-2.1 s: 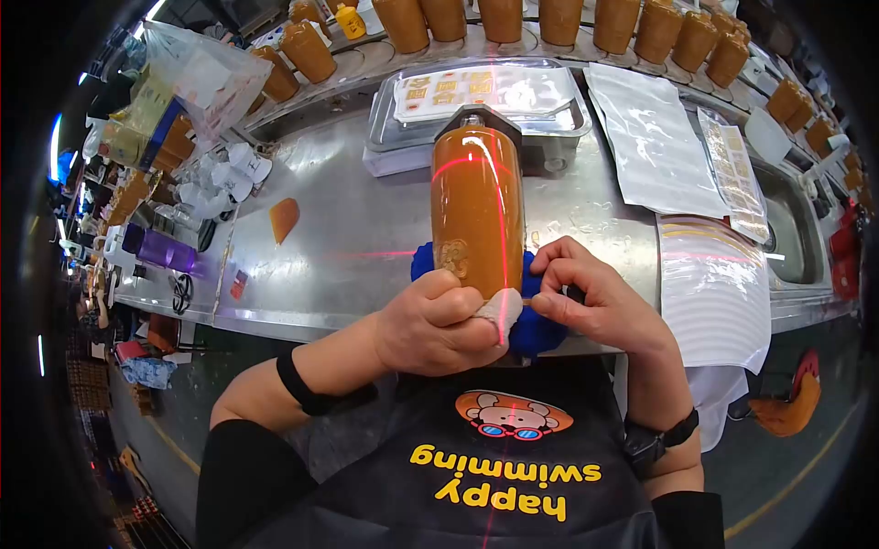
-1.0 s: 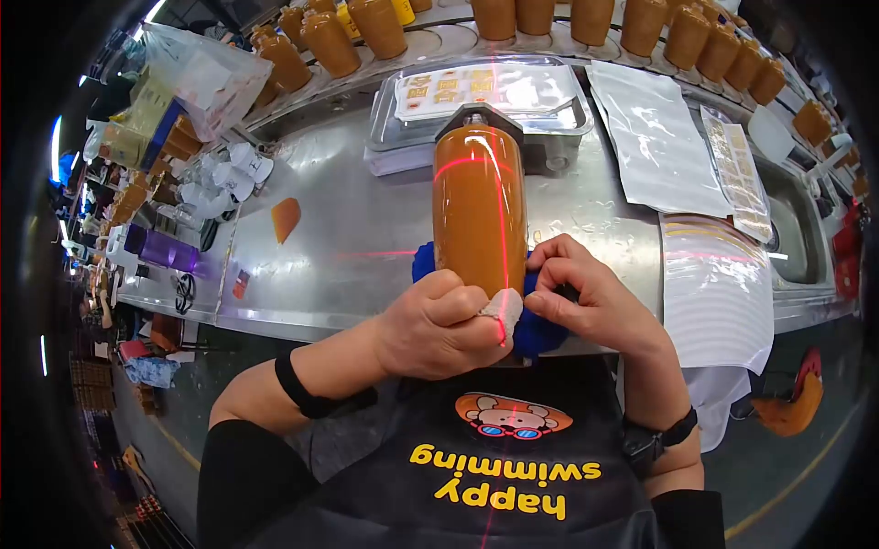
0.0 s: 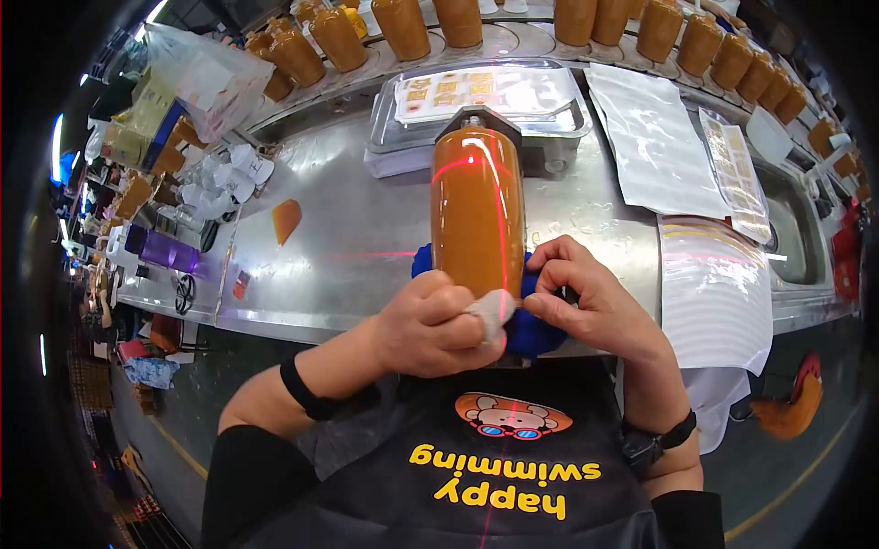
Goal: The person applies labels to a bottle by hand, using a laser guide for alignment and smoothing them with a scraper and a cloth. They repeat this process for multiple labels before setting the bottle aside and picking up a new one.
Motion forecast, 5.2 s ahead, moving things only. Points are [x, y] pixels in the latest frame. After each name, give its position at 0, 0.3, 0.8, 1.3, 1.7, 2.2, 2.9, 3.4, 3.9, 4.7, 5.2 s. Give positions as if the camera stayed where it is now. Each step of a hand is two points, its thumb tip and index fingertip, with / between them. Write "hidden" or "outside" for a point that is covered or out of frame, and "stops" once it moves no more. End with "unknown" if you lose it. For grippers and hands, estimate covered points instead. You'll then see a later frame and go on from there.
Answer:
dark green scraper: [567, 295] [568, 296] [572, 309] [558, 336] [554, 336] [567, 325] [538, 311] [531, 309] [533, 309] [534, 307] hidden
thin gold strip label: [518, 303] [506, 304] [483, 306] [487, 305] [482, 305] hidden hidden [472, 303] [471, 306] [475, 308] hidden
left hand: [476, 328]/[496, 335] [478, 331]/[495, 336] [484, 318]/[474, 262] [496, 299]/[479, 243] [494, 297]/[478, 244] [487, 333]/[508, 334] [466, 326]/[476, 304] [482, 318]/[451, 240] [482, 307]/[432, 227] [494, 311]/[434, 216] [471, 314]/[425, 229]
right hand: [529, 309]/[549, 303] [531, 305]/[549, 301] [570, 284]/[559, 265] [555, 316]/[547, 301] [550, 314]/[547, 295] [565, 299]/[558, 287] [531, 289]/[539, 281] [520, 286]/[531, 284] [523, 285]/[536, 282] [525, 288]/[534, 284] [688, 244]/[677, 208]

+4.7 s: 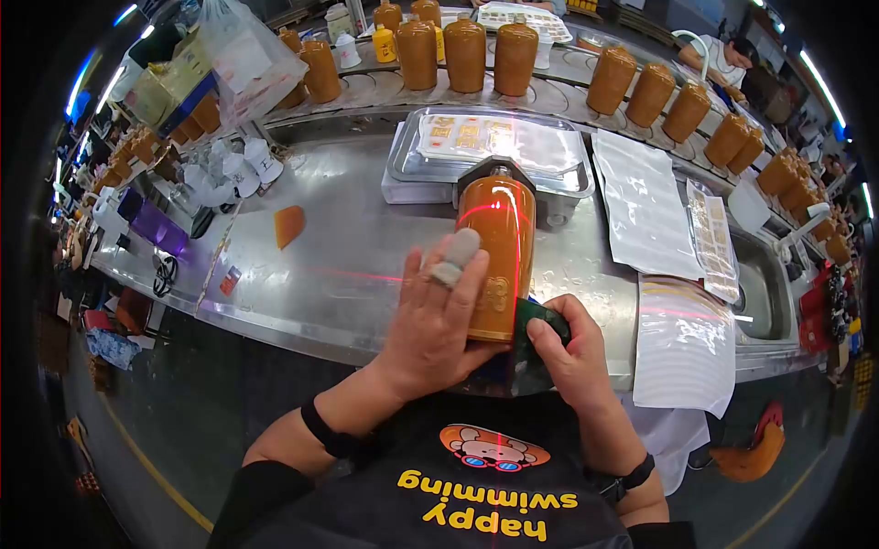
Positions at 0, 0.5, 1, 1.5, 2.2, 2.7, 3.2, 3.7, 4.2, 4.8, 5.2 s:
brown ceramic bottle: [494, 257] [504, 257] [485, 259] [491, 257] [506, 273] [506, 273] [496, 248] [487, 248] [483, 249] [491, 249] [492, 249]
dark green scraper: [536, 340] hidden hidden hidden hidden hidden hidden hidden hidden [554, 226] [553, 231]
small gold character label: hidden hidden hidden [739, 295] [593, 199] [642, 173] [659, 197] [627, 179] [503, 217] [507, 228] [505, 235]
left hand: [501, 341]/[469, 248] [481, 341]/[445, 260] [473, 340]/[428, 264] [474, 336]/[438, 262] [573, 206]/[572, 181] [515, 204]/[511, 195] [472, 219]/[476, 205] [464, 217]/[477, 208] [469, 206]/[463, 194] [495, 221]/[462, 190] [499, 229]/[460, 191]
right hand: [530, 323]/[536, 321] [667, 298]/[661, 268] [732, 272]/[733, 289] [743, 291]/[745, 295] [601, 216]/[605, 188] [654, 167]/[654, 175] [666, 193]/[668, 192] [636, 177]/[644, 176] [513, 218]/[526, 207] [516, 224]/[533, 219] [515, 234]/[537, 224]

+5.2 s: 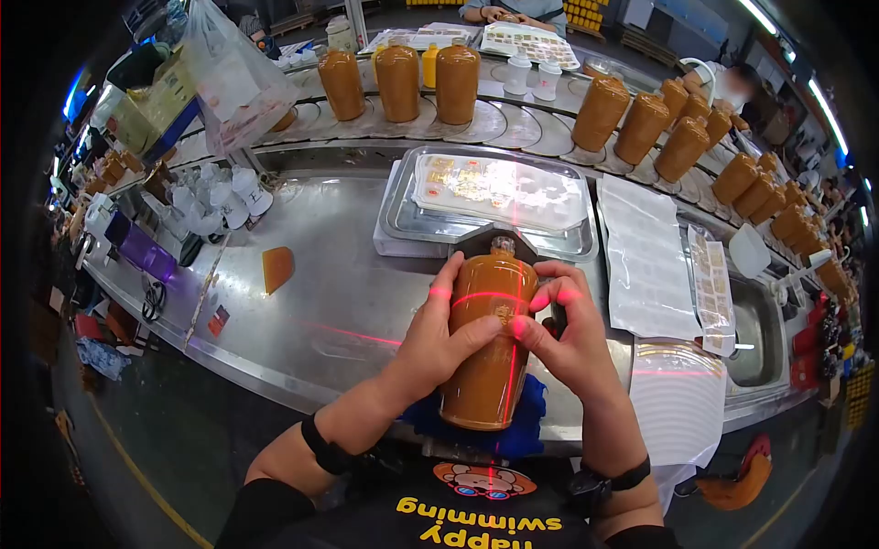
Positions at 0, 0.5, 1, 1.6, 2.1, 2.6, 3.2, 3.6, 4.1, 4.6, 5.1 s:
brown ceramic bottle: [488, 339] [489, 338] [489, 340] [489, 339] [489, 340] [489, 341] [491, 347] [503, 361] [501, 348] stops
dark green scraper: [554, 320] [559, 316] [555, 323] [552, 323] [554, 325] [551, 328] [563, 370] [566, 390] [563, 374] stops
left hand: [496, 319]/[456, 260] [493, 310]/[460, 257] [501, 325]/[457, 255] [497, 325]/[457, 257] [493, 300]/[468, 252] [486, 311]/[461, 257] [449, 427]/[431, 336] [456, 445]/[442, 342] [477, 423]/[448, 339] stops
right hand: [513, 324]/[537, 309] [521, 311]/[539, 308] [511, 328]/[539, 313] [509, 326]/[537, 311] [521, 319]/[537, 313] [511, 330]/[538, 313] [537, 363]/[548, 357] [545, 382]/[560, 370] [544, 370]/[554, 354] stops

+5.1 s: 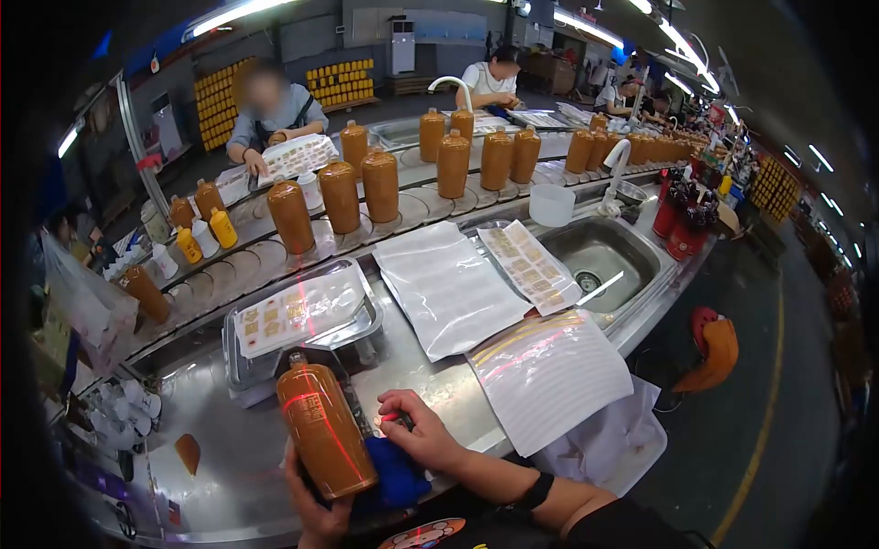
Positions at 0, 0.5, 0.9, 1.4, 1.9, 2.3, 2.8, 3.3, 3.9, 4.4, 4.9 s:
dark green scraper: [402, 420] [401, 421] [400, 421] [402, 419] [403, 419] [402, 419] [402, 419] [412, 405] [351, 406] stops
left hand: [350, 489]/[291, 441] [350, 487]/[291, 440] [351, 486]/[292, 440] [351, 486]/[292, 440] [350, 487]/[291, 441] [350, 489]/[292, 440] [350, 489]/[291, 441] [359, 488]/[296, 442] [299, 431]/[276, 396] [302, 410]/[276, 380] [305, 401]/[278, 374]
right hand: [382, 428]/[382, 413] [381, 427]/[380, 413] [381, 428]/[380, 415] [383, 425]/[382, 411] [383, 425]/[382, 411] [383, 425]/[383, 412] [382, 427]/[381, 413] [396, 413]/[388, 394] [323, 425]/[334, 368] stops

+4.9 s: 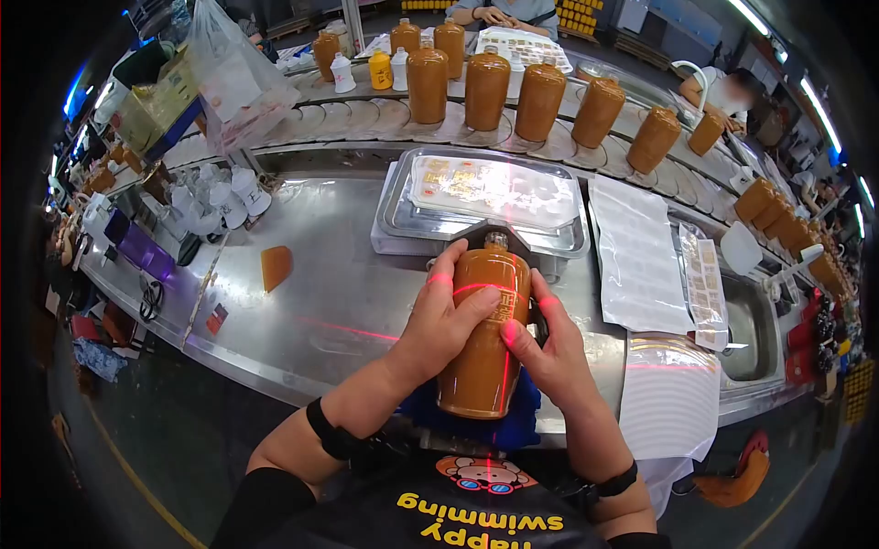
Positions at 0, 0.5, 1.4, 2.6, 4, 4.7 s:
dark green scraper: [537, 323] [541, 325] [577, 321] [541, 368] [515, 399] [504, 287]
left hand: [488, 293]/[463, 244] [504, 289]/[466, 245] [496, 324]/[453, 254] [503, 287]/[476, 233] [504, 298]/[471, 238] [457, 380]/[434, 303]
right hand: [501, 327]/[535, 270] [514, 326]/[536, 278] [579, 307]/[579, 287] [537, 353]/[544, 345] [510, 381]/[519, 378] [522, 289]/[518, 277]

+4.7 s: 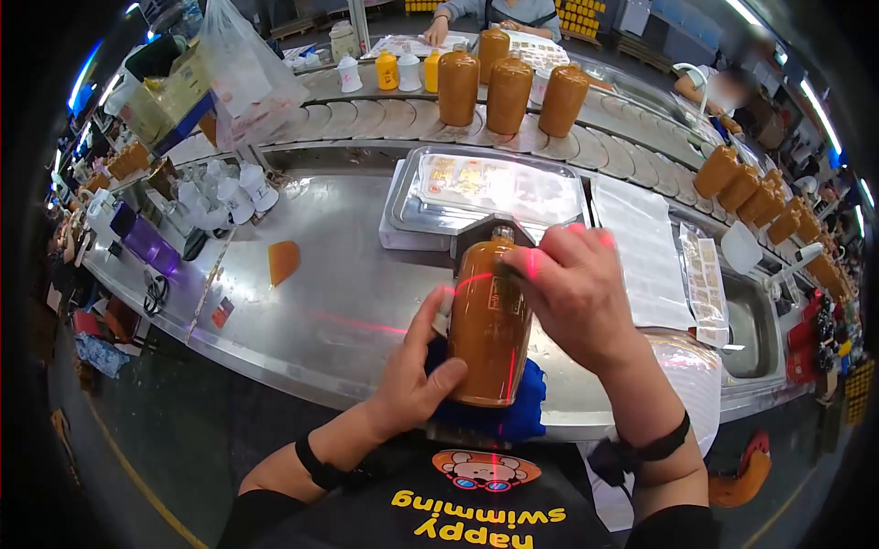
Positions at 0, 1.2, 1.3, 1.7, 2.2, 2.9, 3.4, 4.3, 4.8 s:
brown ceramic bottle: [489, 323] [485, 316] [481, 319] [472, 320] [246, 413] [308, 524] [323, 533] hidden hidden
brown ceramic bottle: [508, 96] [508, 96] [508, 96] [610, 129] hidden hidden [649, 177] [439, 309] [492, 311]
dark green scraper: [510, 274] [470, 391] [488, 330] hidden hidden hidden hidden [518, 324] hidden
left hand: [464, 366]/[441, 293] [445, 247]/[471, 246] [456, 229]/[488, 244] [488, 245]/[490, 258] [179, 404]/[187, 388] [299, 519]/[294, 524] [323, 534]/[323, 539] [457, 279]/[470, 269] [491, 280]/[486, 260]
right hand: [527, 277]/[523, 264] [474, 405]/[488, 385] [503, 334]/[508, 317] [600, 91]/[607, 87] [636, 98]/[630, 84] [505, 346]/[506, 333] [625, 136]/[627, 137] [518, 258]/[498, 259] [552, 280]/[546, 260]

